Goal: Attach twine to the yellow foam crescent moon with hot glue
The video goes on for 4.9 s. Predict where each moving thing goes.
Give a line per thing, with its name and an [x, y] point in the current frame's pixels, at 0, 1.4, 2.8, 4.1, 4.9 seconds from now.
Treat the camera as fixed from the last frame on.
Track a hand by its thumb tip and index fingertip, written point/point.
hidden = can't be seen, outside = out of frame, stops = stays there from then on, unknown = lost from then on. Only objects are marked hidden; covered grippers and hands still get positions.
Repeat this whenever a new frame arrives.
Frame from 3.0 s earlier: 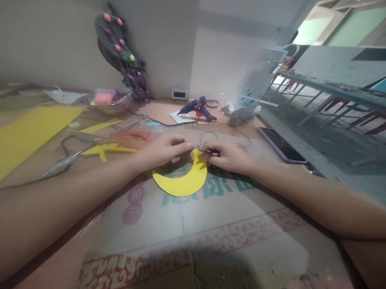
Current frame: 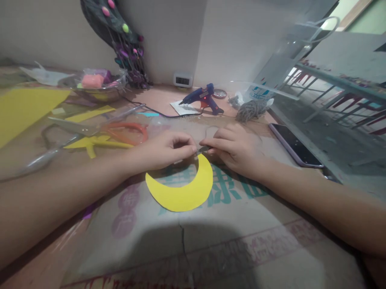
yellow foam crescent moon: [187, 198] [187, 199] [186, 198] [190, 201] [195, 190]
small dark thread snips: [206, 149] [206, 149] [206, 149] [205, 151] [221, 153]
left hand: [197, 151]/[192, 160] [198, 151]/[191, 160] [199, 150]/[192, 161] [198, 151]/[193, 160] [199, 143]/[193, 153]
right hand: [207, 150]/[200, 145] [207, 152]/[200, 146] [208, 153]/[200, 145] [206, 152]/[200, 147] [206, 164]/[212, 155]

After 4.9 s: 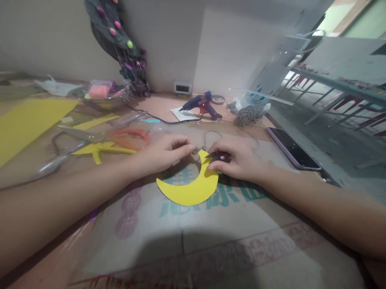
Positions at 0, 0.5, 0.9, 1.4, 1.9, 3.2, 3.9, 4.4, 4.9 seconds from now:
yellow foam crescent moon: [194, 193] [193, 194] [192, 195] [192, 197] [191, 196] [189, 199] [188, 202] stops
small dark thread snips: [218, 157] [216, 160] [216, 162] [216, 163] [216, 163] [216, 165] [212, 154] [206, 153] [208, 149]
right hand: [205, 168]/[210, 159] [208, 165]/[208, 165] [209, 165]/[207, 165] [209, 167]/[206, 167] [208, 167]/[208, 167] [206, 169]/[206, 169] [210, 160]/[204, 153] [213, 151]/[203, 153] [210, 155]/[203, 147]

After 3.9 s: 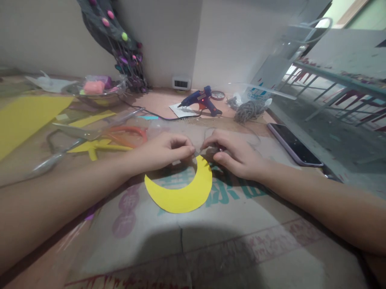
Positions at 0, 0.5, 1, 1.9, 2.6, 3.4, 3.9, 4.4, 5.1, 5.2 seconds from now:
yellow foam crescent moon: [186, 200] [186, 200] [186, 200] [186, 202] [187, 203] [192, 187] [192, 183] [191, 176] [213, 136] [221, 128]
small dark thread snips: [211, 150] [206, 150] [208, 146] [204, 152] [203, 152] [221, 148] [220, 156] [221, 158] [218, 166] [222, 164]
left hand: [195, 152]/[190, 160] [195, 152]/[191, 160] [194, 152]/[191, 161] [195, 153]/[189, 162] [195, 153]/[189, 162] [194, 140]/[188, 151] [197, 144]/[194, 142] [191, 136]/[190, 136] [189, 134]/[181, 148] [189, 133]/[180, 147]
right hand: [209, 156]/[203, 150] [212, 148]/[202, 150] [209, 151]/[202, 143] [206, 152]/[200, 151] [206, 151]/[200, 150] [208, 150]/[210, 149] [202, 158]/[219, 163] [204, 160]/[214, 161] [213, 154]/[213, 157] [208, 155]/[212, 150]

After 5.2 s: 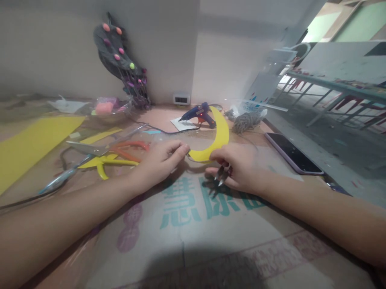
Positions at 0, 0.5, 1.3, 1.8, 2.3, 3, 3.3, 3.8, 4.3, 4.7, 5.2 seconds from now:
yellow foam crescent moon: [218, 142] [210, 171] [210, 173] [212, 177] [213, 181] stops
small dark thread snips: [221, 176] [213, 157] [205, 160] stops
left hand: [189, 148]/[181, 161] [194, 153]/[182, 168] [195, 156]/[187, 169] [196, 159]/[189, 172] stops
right hand: [208, 167]/[211, 163] [211, 163]/[206, 152] [207, 160]/[201, 156] [204, 163]/[200, 158] [203, 165]/[200, 160] [203, 164]/[200, 159] [204, 165]/[200, 159] [204, 167]/[202, 161] [204, 166]/[200, 160] [204, 164]/[200, 159] [205, 162]/[200, 156]

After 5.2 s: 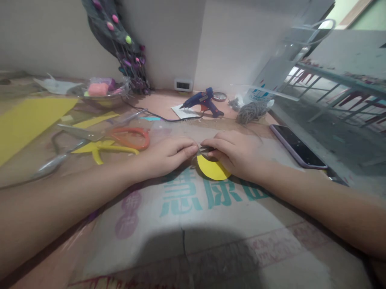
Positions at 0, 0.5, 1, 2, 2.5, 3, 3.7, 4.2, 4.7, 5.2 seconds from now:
yellow foam crescent moon: [216, 171] [215, 173] [215, 174] [220, 170] [218, 158] [222, 158] [223, 155] [217, 141] [217, 131] [211, 142]
small dark thread snips: [207, 149] [218, 163] [219, 168] [231, 142] [239, 105] [226, 124] stops
blue hot glue gun: [203, 100] [203, 100] [203, 100] [203, 100] [203, 100] [203, 100] [203, 102] [260, 81] [234, 142] [231, 143]
left hand: [199, 149]/[190, 161] [199, 149]/[190, 161] [198, 158]/[195, 162] [199, 146]/[197, 153] [198, 138]/[193, 148] [198, 141]/[195, 151] [196, 138]/[194, 146] [190, 130]/[188, 139] [188, 128]/[184, 137] [188, 128]/[183, 140]
right hand: [208, 151]/[202, 145] [208, 163]/[214, 162] [205, 165]/[214, 163] [214, 139]/[213, 132] [222, 127]/[217, 116] [227, 122]/[220, 116] [203, 109]/[208, 110] [240, 96]/[235, 95] [220, 150]/[222, 145] [217, 150]/[220, 145]

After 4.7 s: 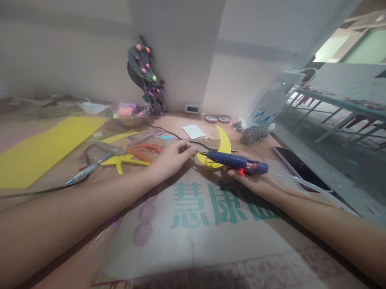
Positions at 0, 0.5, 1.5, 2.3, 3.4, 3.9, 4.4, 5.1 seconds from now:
yellow foam crescent moon: [223, 153] [218, 162] [220, 162] [220, 162] [220, 162] [216, 164] [225, 169] [223, 166]
blue hot glue gun: [238, 163] [235, 163] hidden [233, 165] [233, 164] [238, 157] [244, 113] [213, 124]

